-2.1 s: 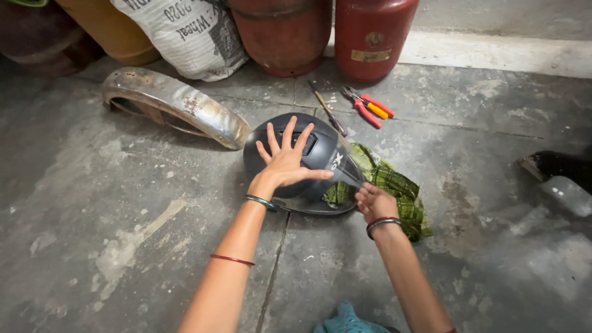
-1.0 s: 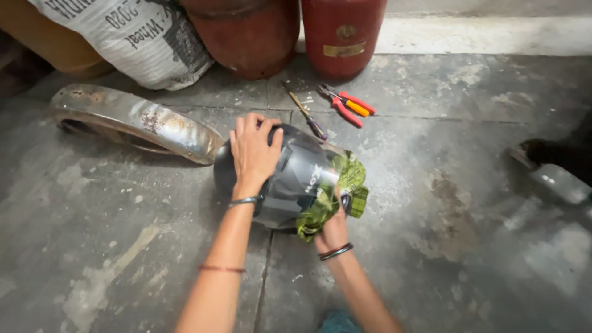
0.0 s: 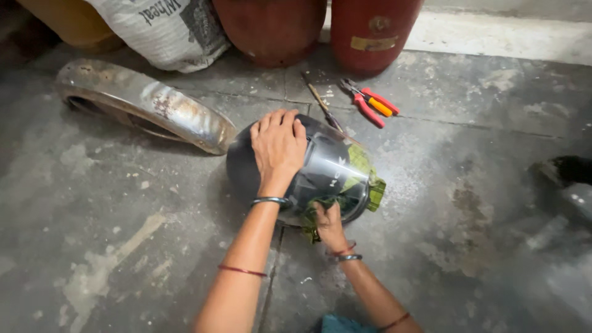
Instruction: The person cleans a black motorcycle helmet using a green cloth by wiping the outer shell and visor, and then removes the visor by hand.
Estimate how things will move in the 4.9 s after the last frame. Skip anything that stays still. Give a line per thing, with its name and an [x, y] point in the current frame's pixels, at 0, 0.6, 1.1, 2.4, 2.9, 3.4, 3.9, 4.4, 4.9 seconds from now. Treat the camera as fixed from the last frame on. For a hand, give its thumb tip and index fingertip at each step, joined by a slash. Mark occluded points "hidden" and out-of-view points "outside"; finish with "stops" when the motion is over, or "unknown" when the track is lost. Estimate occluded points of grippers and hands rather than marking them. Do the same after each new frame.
black motorcycle helmet with clear visor: [292, 172] [293, 172] [293, 168] [297, 189] [296, 187] [296, 187] [290, 189] [282, 186] [282, 184]
green checked cloth: [350, 190] [357, 185] [361, 166] [566, 163] [381, 168] [352, 148] [358, 159] [292, 120] [344, 162]
left hand: [297, 123]/[294, 112] [294, 124]/[293, 113] [295, 121]/[293, 111] [413, 207]/[413, 205] [311, 160]/[309, 165] [342, 263]/[297, 199] [319, 255]/[282, 186] [289, 253]/[264, 181] [285, 250]/[264, 183]
right hand: [316, 205]/[318, 196] [339, 224]/[325, 206] [354, 189]/[342, 172] outside [369, 196]/[383, 156] [339, 156]/[347, 138] [343, 164]/[347, 151] [280, 147]/[291, 116] [329, 183]/[332, 167]

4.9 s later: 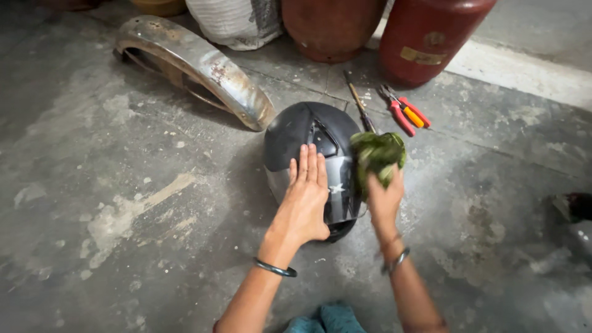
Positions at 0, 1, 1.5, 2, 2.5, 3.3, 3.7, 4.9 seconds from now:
black motorcycle helmet with clear visor: [313, 166] [319, 166] [316, 163] [318, 164] [320, 165] [318, 164] [315, 162] [325, 154]
green checked cloth: [377, 157] [411, 225] [391, 235] [377, 243] [375, 238] [271, 251] stops
left hand: [321, 221]/[316, 155] [323, 228]/[322, 174] [323, 240]/[320, 201] [330, 245]/[328, 207] [336, 245]/[326, 212] [268, 229]/[257, 214] [297, 219]/[296, 210] [297, 217]/[300, 215]
right hand: [368, 171]/[374, 157] [436, 214]/[454, 199] [413, 222]/[408, 212] [383, 226]/[379, 217] [378, 211]/[377, 204] [281, 154]/[278, 131] [280, 150]/[279, 130] [282, 175]/[276, 145]

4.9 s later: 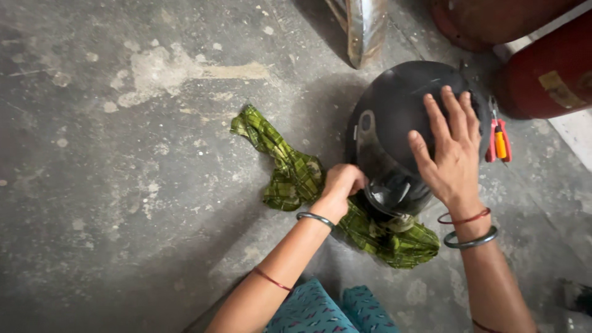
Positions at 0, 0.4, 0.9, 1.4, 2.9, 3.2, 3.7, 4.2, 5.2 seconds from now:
black motorcycle helmet with clear visor: [416, 136] [420, 139] [408, 137] [403, 121] [377, 103] [379, 94] [382, 94] [380, 100] [391, 99]
green checked cloth: [324, 199] [324, 199] [324, 199] [324, 199] [340, 193] [339, 190] [340, 192] [349, 189] [358, 188]
left hand: [361, 180]/[362, 180] [361, 179]/[363, 183] [372, 164]/[369, 169] [380, 176]/[370, 152] [343, 100]/[341, 88] [356, 128]/[346, 101] [355, 152]/[355, 113] [359, 119]/[366, 114] [360, 106]/[370, 104]
right hand: [412, 134]/[427, 99] [408, 134]/[428, 98] [399, 195]/[415, 132] [449, 156]/[441, 99] [422, 135]/[386, 84] [418, 134]/[385, 81] [418, 138]/[384, 85] stops

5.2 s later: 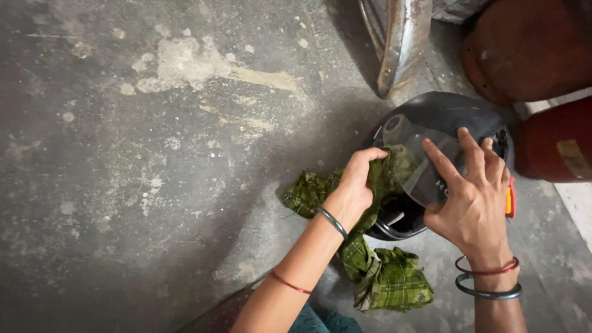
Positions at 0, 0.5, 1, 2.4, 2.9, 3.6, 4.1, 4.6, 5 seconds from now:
black motorcycle helmet with clear visor: [437, 164] [431, 163] [426, 155] [431, 169] [431, 169] [428, 171] [428, 171] [423, 167] [421, 161]
green checked cloth: [365, 231] [366, 236] [359, 230] [366, 236] [365, 234] [375, 236] [343, 216] [338, 215] [337, 212]
left hand: [383, 150]/[393, 151] [385, 153]/[407, 165] [378, 166]/[424, 163] [441, 204]/[471, 189] [444, 200]/[472, 187] [422, 240]/[409, 215] [329, 169]/[328, 151] [358, 154]/[355, 149] [345, 153]/[342, 151]
right hand: [442, 203]/[424, 142] [419, 198]/[448, 137] [488, 146]/[481, 138] [491, 180]/[493, 190] [490, 179]/[501, 188] [517, 104]/[529, 107] [458, 94]/[465, 98] [413, 120]/[423, 103] [436, 97]/[430, 93]

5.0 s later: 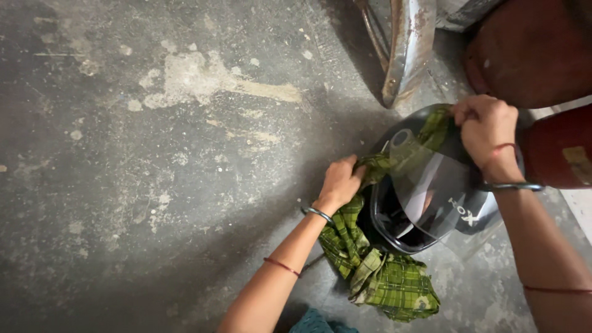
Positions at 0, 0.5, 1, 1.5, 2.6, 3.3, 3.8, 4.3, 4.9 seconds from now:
black motorcycle helmet with clear visor: [439, 178] [442, 178] [448, 175] [458, 177] [465, 187] [466, 183] [468, 185] [469, 182] [470, 189]
left hand: [362, 169]/[357, 166] [381, 164]/[367, 153] [367, 147]/[354, 152] [397, 156]/[390, 153] [411, 155]/[396, 152] [389, 139]/[377, 141] [405, 154]/[411, 149] [376, 143]/[374, 141] [294, 157]/[289, 157]
right hand: [457, 115]/[451, 111] [434, 127]/[442, 112] [420, 122]/[442, 115] [450, 97]/[475, 97] [478, 125]/[498, 130] [443, 137]/[455, 136] [479, 137]/[487, 136] [485, 128]/[493, 137] [492, 142]/[502, 143]

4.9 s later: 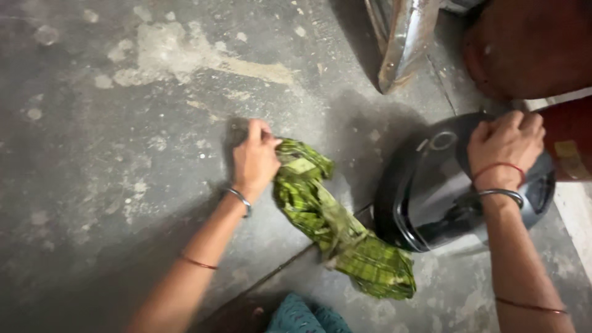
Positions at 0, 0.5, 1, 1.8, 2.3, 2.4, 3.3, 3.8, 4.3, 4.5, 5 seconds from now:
black motorcycle helmet with clear visor: [462, 183] [475, 191] [475, 191] [475, 191] [496, 228] [496, 239] [493, 227] [498, 221] [434, 177] [441, 179] [433, 172]
green checked cloth: [335, 222] [324, 225] [375, 224] [360, 244] [354, 280] [353, 280] [361, 303] [388, 306] [375, 298] [375, 298] [363, 286]
left hand: [281, 143]/[276, 143] [285, 145]/[282, 148] [373, 180]/[361, 191] [376, 167]/[368, 181] [435, 214]/[424, 209] [453, 229]/[445, 216] [433, 301]/[464, 288] [454, 295]/[442, 291] [359, 204]/[355, 201] [369, 210]/[366, 208] [373, 207]/[365, 205]
right hand: [489, 135]/[499, 136] [435, 156]/[443, 152] [503, 203]/[498, 180] [397, 171]/[404, 155] [425, 305]/[431, 290] [442, 309]/[451, 294] [404, 283]/[415, 277] [446, 314]/[433, 289] [430, 288]/[416, 274] [433, 285]/[411, 265] [412, 273]/[396, 258]

